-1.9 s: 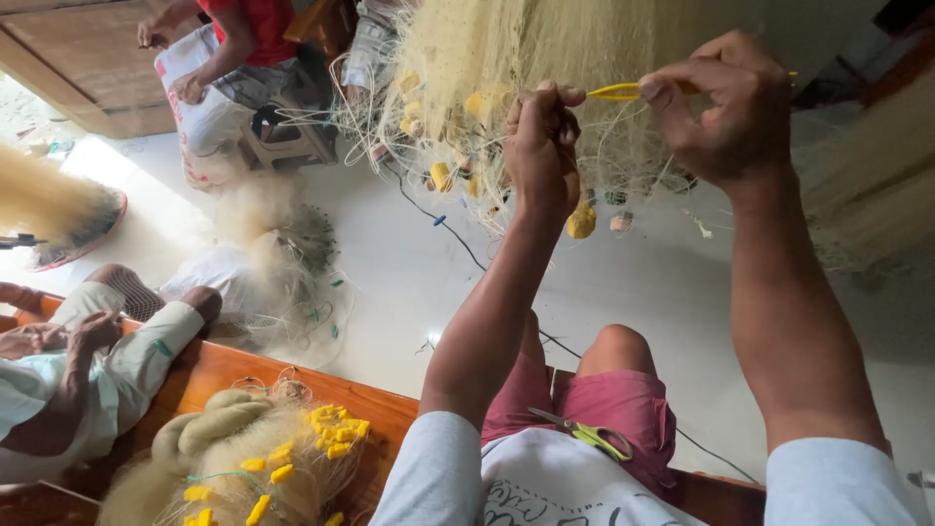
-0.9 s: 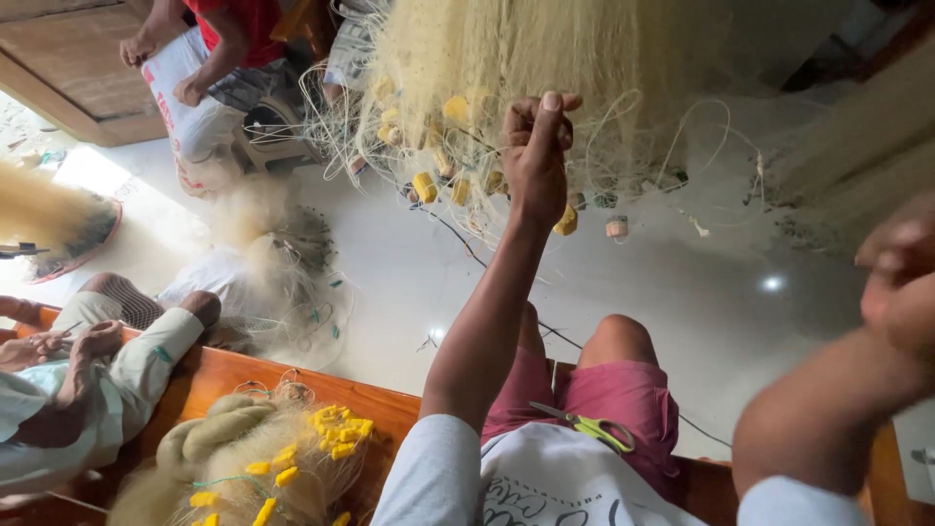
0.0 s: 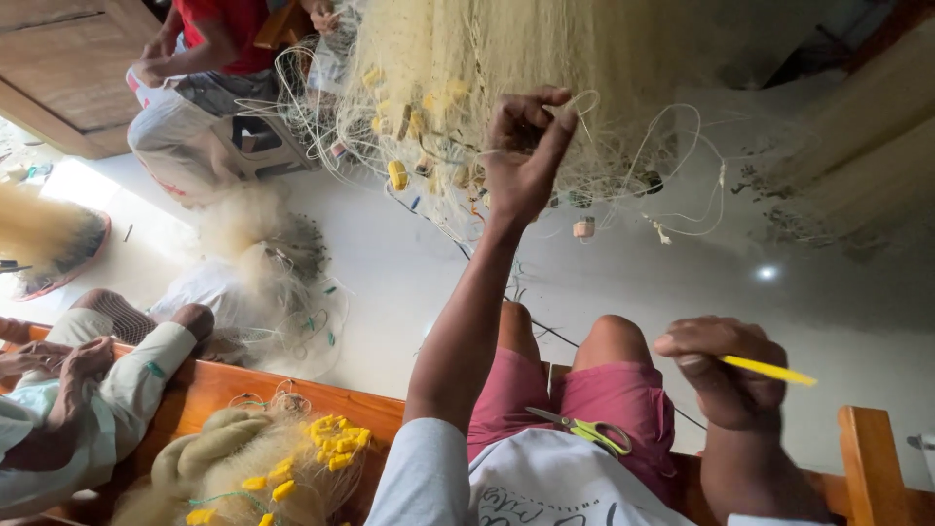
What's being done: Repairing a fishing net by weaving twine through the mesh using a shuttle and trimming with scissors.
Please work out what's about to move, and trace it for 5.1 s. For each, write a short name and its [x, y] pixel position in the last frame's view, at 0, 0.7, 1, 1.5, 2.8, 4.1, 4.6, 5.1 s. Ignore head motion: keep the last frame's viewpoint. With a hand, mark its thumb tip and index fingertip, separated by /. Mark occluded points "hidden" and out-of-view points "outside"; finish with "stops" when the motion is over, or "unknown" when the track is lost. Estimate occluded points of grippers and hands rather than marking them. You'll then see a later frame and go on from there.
yellow netting shuttle: [760, 368] [588, 63] [559, 61] hidden [728, 158] hidden [753, 241] [647, 295]
pale fishing net with floats and weights: [514, 73] [481, 68] [486, 70] [503, 82] [485, 77] [514, 93] [501, 90] [484, 83]
left hand: [572, 121]/[543, 126] [492, 76]/[497, 95] [543, 83]/[543, 98] [588, 104]/[580, 125] [497, 124]/[505, 111] [517, 133]/[517, 122] [526, 120]/[537, 109] [533, 133]/[500, 117]
right hand: [669, 366]/[661, 348] [596, 54]/[606, 46] [563, 75]/[580, 21] [877, 207]/[860, 200] [758, 175]/[732, 141] unknown

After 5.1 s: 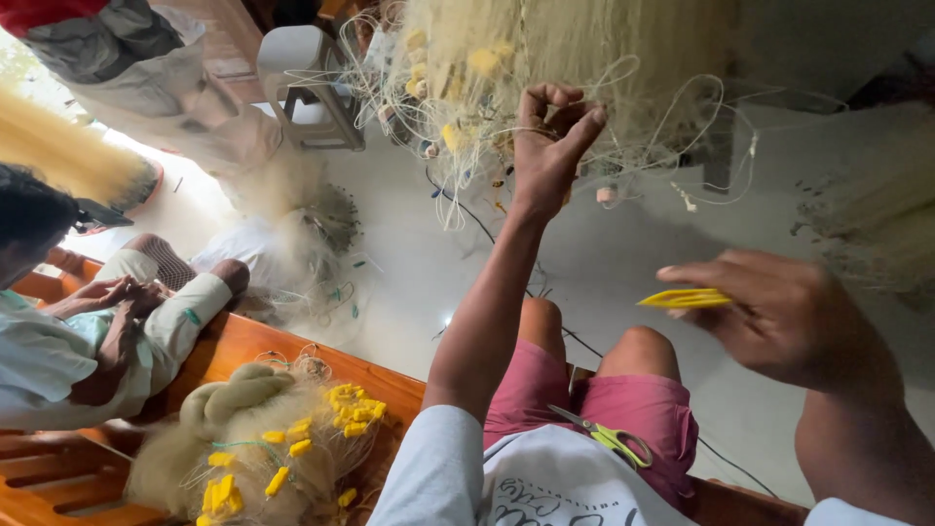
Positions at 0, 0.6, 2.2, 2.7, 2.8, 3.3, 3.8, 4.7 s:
yellow netting shuttle: [692, 298] [629, 78] hidden hidden hidden hidden [704, 139] [657, 98]
pale fishing net with floats and weights: [552, 66] [553, 76] [559, 81] [573, 105] [583, 110] [596, 100] [594, 70] [589, 67]
left hand: [595, 122]/[563, 103] [553, 103]/[555, 129] [592, 113]/[606, 119] [621, 152]/[631, 160] [630, 159]/[642, 169] [656, 169]/[633, 157] [576, 89]/[606, 110] [554, 94]/[610, 128]
right hand: [677, 319]/[666, 277] [658, 61]/[671, 49] unknown

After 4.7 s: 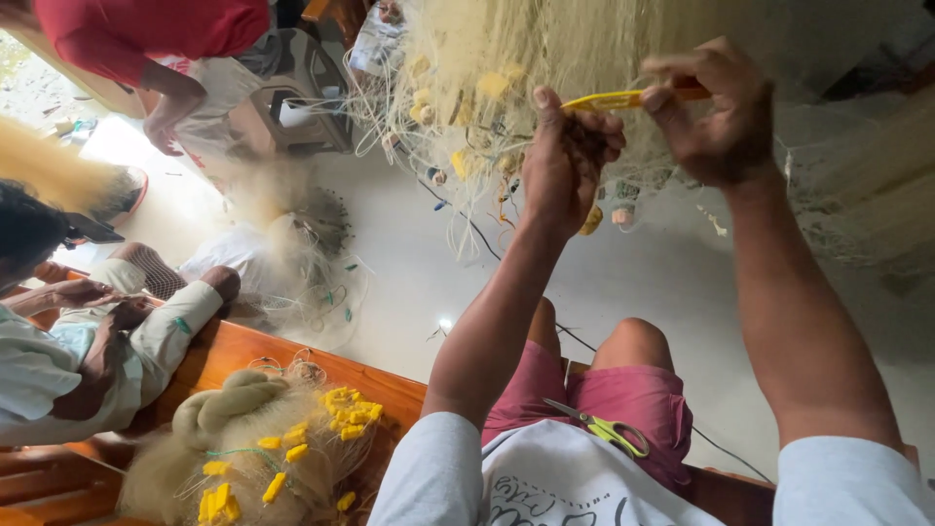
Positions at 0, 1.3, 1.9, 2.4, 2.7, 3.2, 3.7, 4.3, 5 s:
yellow netting shuttle: [631, 98] hidden [880, 237] [841, 133] [786, 121] [622, 95] outside [695, 232] [615, 94]
pale fishing net with floats and weights: [562, 70] [575, 81] [572, 72] [562, 72] [553, 66] [542, 65] [552, 67] [568, 66] [563, 63]
left hand: [530, 98]/[587, 130] [582, 132]/[583, 126] [549, 106]/[542, 118] [546, 117]/[539, 126] [556, 116]/[547, 118] [573, 121]/[561, 130] [612, 129]/[598, 137] [587, 130]/[562, 121] [561, 122]/[537, 124]
right hand: [640, 94]/[650, 71] [921, 143]/[877, 96] [789, 242]/[772, 229] [795, 174]/[768, 177] [791, 158]/[750, 139] [651, 121]/[634, 120] [626, 15]/[632, 8] [671, 263]/[668, 244] [642, 110]/[643, 94]

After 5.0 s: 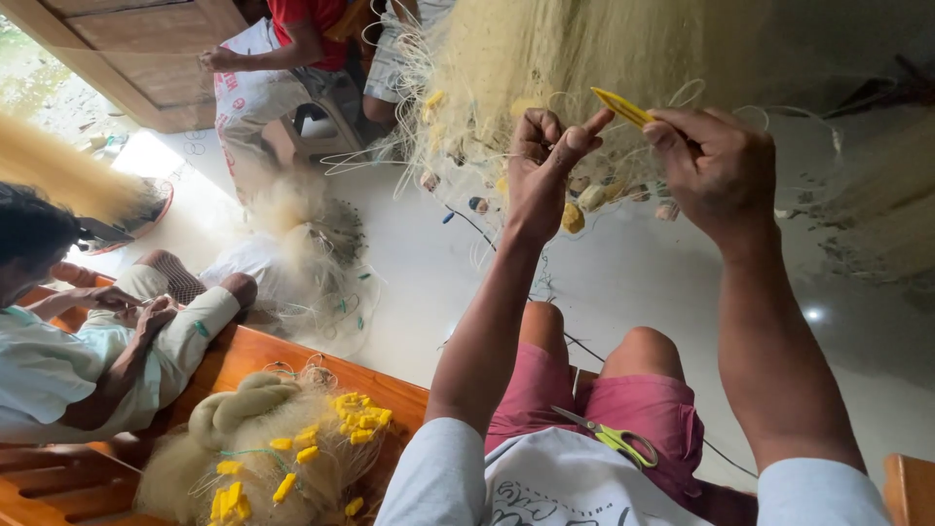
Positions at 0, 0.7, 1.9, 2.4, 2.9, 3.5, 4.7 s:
yellow netting shuttle: [628, 110] [615, 116] [616, 257] [581, 277] [584, 284] [615, 292] [619, 66]
left hand: [575, 137]/[551, 138] [538, 119]/[556, 121] [581, 138]/[562, 152] [577, 142]/[561, 153] [588, 144]/[599, 121] [610, 147]/[596, 111] [569, 78]/[592, 73]
right hand: [655, 126]/[656, 110] [639, 122]/[642, 110] [619, 271]/[608, 255] [599, 284]/[580, 264] [606, 292]/[580, 274] [617, 300]/[597, 276] [642, 64]/[653, 61]

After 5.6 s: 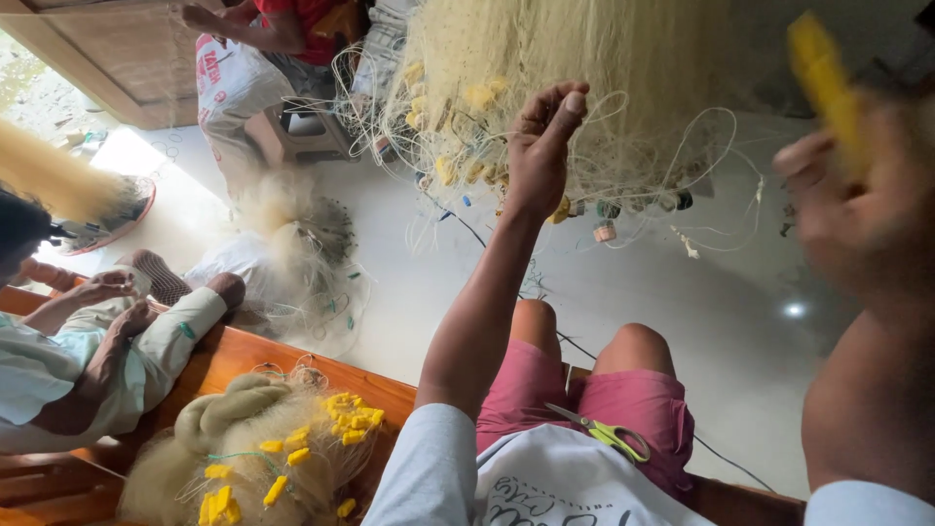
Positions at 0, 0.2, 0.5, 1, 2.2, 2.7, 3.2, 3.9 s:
yellow netting shuttle: [828, 91] [703, 219] [643, 294] [647, 251] [607, 92] [539, 130] [598, 177] [614, 228]
pale fishing net with floats and weights: [555, 76] [558, 77] [565, 75] [575, 76] [535, 78] [522, 84] [529, 87] [567, 82]
left hand: [575, 106]/[582, 87] [577, 105]/[585, 89] [572, 103]/[580, 87] [515, 89]/[528, 78] [524, 124]/[519, 136] [554, 135]/[557, 123] [597, 135]/[565, 142] [565, 114]/[547, 120]
right hand: [810, 140]/[837, 100] [700, 245]/[708, 231] [629, 294]/[607, 274] [623, 254]/[616, 235] [641, 59]/[661, 63] [564, 141]/[554, 115] unknown

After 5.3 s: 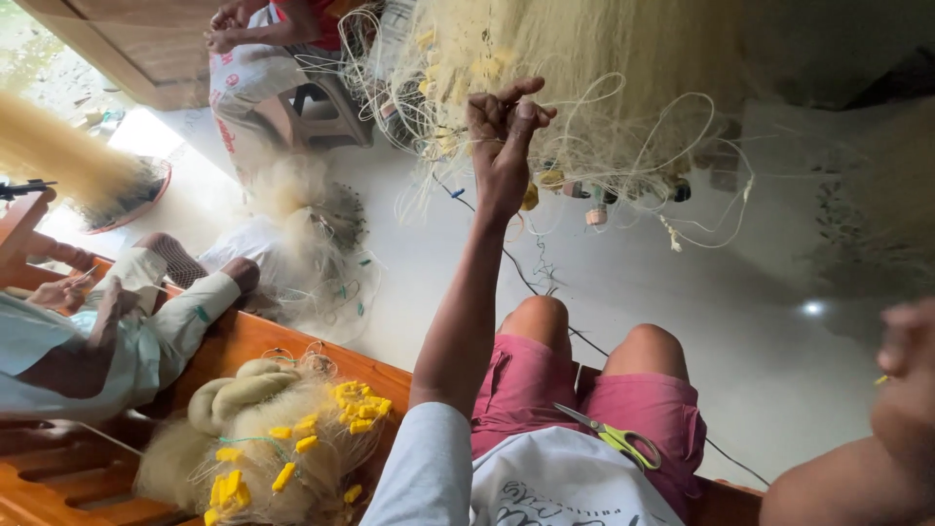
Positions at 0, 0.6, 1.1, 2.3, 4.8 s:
yellow netting shuttle: [882, 380] [797, 439] hidden [796, 62] outside
left hand: [526, 109]/[504, 114] [524, 114]/[492, 110] [506, 87]/[525, 93] [548, 90]/[572, 97] [533, 103]/[558, 113]
right hand: [918, 339]/[907, 319] [761, 449]/[728, 412] unknown

